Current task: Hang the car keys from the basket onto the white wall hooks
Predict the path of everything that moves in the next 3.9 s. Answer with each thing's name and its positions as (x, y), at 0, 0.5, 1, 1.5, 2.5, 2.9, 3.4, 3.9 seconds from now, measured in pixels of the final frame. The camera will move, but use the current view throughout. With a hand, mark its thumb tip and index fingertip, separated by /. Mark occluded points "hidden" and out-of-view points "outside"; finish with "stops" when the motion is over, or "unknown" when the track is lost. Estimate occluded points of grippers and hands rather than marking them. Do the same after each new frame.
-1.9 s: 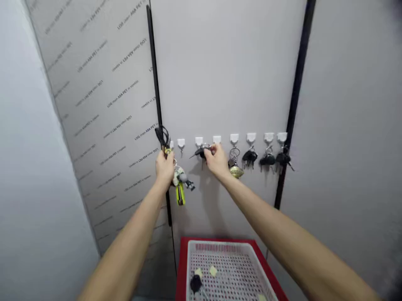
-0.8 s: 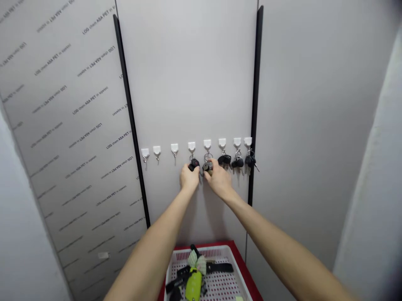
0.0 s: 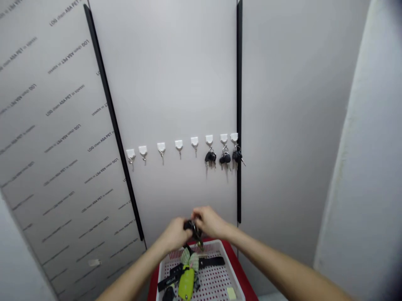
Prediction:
key bunch with gold ornament: (199, 234) (220, 286) stops
left hand: (190, 231)/(192, 232) (211, 163)/(209, 164) (211, 160)/(213, 167) (193, 253)/(195, 250) (179, 237)/(180, 245) (161, 172)/(170, 197) (164, 185)/(171, 211) (175, 289)/(173, 290)
right hand: (199, 219)/(190, 223) (227, 159)/(228, 152) (224, 161)/(216, 162) (237, 163)/(239, 156) (200, 234)/(204, 243) (194, 165)/(192, 191) (189, 179)/(190, 204) (191, 276)/(187, 261)

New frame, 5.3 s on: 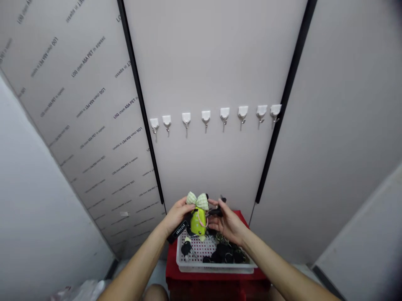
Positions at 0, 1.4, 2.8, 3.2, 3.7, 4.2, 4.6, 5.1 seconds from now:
keychain with green tag and bow: (199, 214) (194, 217) (156, 191) (156, 185) (159, 183) (155, 179) (159, 174) (159, 174)
black car fob with leather strap: (180, 229) (193, 229) (193, 229) (193, 229) (193, 229) (193, 229) (192, 234) (208, 216)
left hand: (198, 207)/(199, 202) (192, 209)/(194, 199) (153, 166)/(160, 168) (154, 153)/(161, 159) (160, 155)/(161, 162) (160, 182)/(159, 174) (180, 211)/(183, 202) (212, 227)/(214, 220)
right hand: (215, 204)/(206, 208) (203, 197)/(204, 196) (155, 146)/(160, 144) (143, 135)/(149, 144) (149, 139)/(154, 148) (201, 212)/(199, 214) (200, 238)/(200, 231) (205, 209)/(205, 215)

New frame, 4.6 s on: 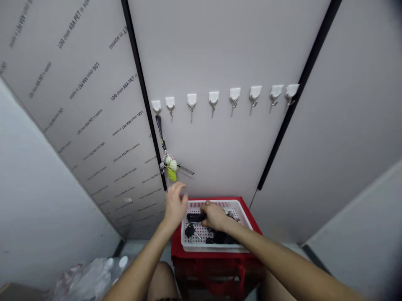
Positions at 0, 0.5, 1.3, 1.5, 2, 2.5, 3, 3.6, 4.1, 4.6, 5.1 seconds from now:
black car fob with leather strap: (196, 217) (213, 201) (177, 157) stops
keys with silver clip: hidden hidden hidden hidden hidden (217, 218) (217, 201) (207, 197) (199, 152) (195, 137) (193, 138)
left hand: (185, 196)/(188, 188) (217, 212)/(218, 205) (175, 140)/(179, 141) (177, 144)/(180, 143) (181, 175)/(182, 168) (198, 232)/(202, 227) (212, 207)/(215, 204) (207, 183)/(204, 181) (194, 148)/(194, 143) (190, 139)/(191, 131) (211, 220)/(215, 209)
right hand: (204, 222)/(203, 215) (210, 194)/(210, 200) (168, 119)/(167, 126) (170, 124)/(170, 132) (204, 204)/(201, 204) (216, 221)/(215, 219) (216, 191)/(218, 198) (207, 190)/(211, 194) (195, 137)/(195, 144) (191, 119)/(189, 128) (225, 226)/(222, 221)

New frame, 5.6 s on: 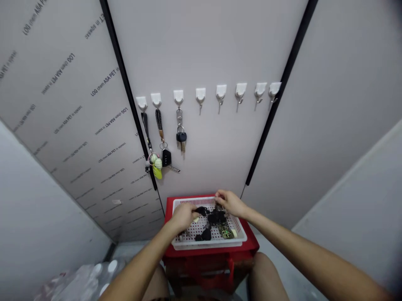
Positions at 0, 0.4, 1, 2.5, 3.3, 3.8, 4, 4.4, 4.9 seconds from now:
bunch of black-headed keys: hidden hidden hidden (212, 219) (205, 193) (206, 192) (205, 173) (219, 118) (220, 116)
ring of black-headed keys: (200, 211) (197, 189) (194, 180) (200, 121) stops
left hand: (199, 216)/(199, 218) (195, 194)/(198, 195) (194, 186)/(197, 187) (203, 210)/(205, 200) (203, 194)/(206, 197) (202, 191)/(208, 190) (201, 175)/(206, 169) (215, 132)/(215, 116) (214, 154)/(216, 139)
right hand: (215, 200)/(216, 203) (207, 200)/(201, 191) (199, 181)/(198, 182) (219, 209)/(214, 207) (210, 191)/(208, 198) (208, 187)/(207, 190) (213, 166)/(213, 170) (224, 103)/(222, 108) (234, 123)/(230, 119)

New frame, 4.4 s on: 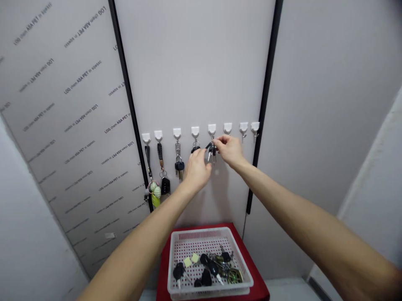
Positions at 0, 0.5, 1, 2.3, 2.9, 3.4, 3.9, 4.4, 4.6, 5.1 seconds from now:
black and brass key bunch: hidden hidden (210, 265) (235, 199) (230, 147) stops
key bunch with gold ornament: (231, 273) (231, 273) (231, 273) (231, 273) (231, 273) (228, 270) (224, 269) (227, 245) (225, 234) (247, 162)
left hand: (208, 164)/(208, 150) (209, 184)/(210, 170) (207, 272)/(207, 261) (245, 187)/(239, 186) (238, 159)/(238, 149) (215, 268)/(216, 255) (210, 274)/(212, 268) (223, 229)/(226, 236) (224, 222)/(227, 230) (245, 160)/(247, 148)
right hand: (214, 140)/(213, 144) (225, 155)/(221, 152) (219, 272)/(215, 265) (243, 189)/(239, 192) (232, 136)/(229, 141) (228, 259)/(223, 254) (230, 257)/(219, 253) (227, 229)/(223, 223) (229, 226)/(229, 230) (252, 147)/(252, 150)

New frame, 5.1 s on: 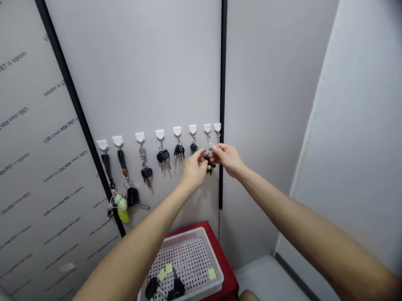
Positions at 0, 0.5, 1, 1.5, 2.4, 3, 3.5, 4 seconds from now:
key bunch with gold ornament: (209, 163) (208, 156) stops
small black key bunch: (177, 288) (177, 288) (168, 290) (178, 251) (222, 144) (216, 146) stops
left hand: (205, 162)/(207, 150) (194, 182)/(195, 171) (159, 296)/(166, 295) (178, 256)/(181, 242) (219, 156)/(220, 144) (194, 201)/(193, 190) (156, 197)/(136, 171) (139, 186)/(122, 164)
right hand: (211, 148)/(211, 151) (214, 143)/(212, 142) (177, 296)/(169, 292) (180, 242)/(182, 244) (224, 135)/(223, 137) (221, 162)/(220, 165) (167, 191)/(175, 161) (152, 182)/(154, 161)

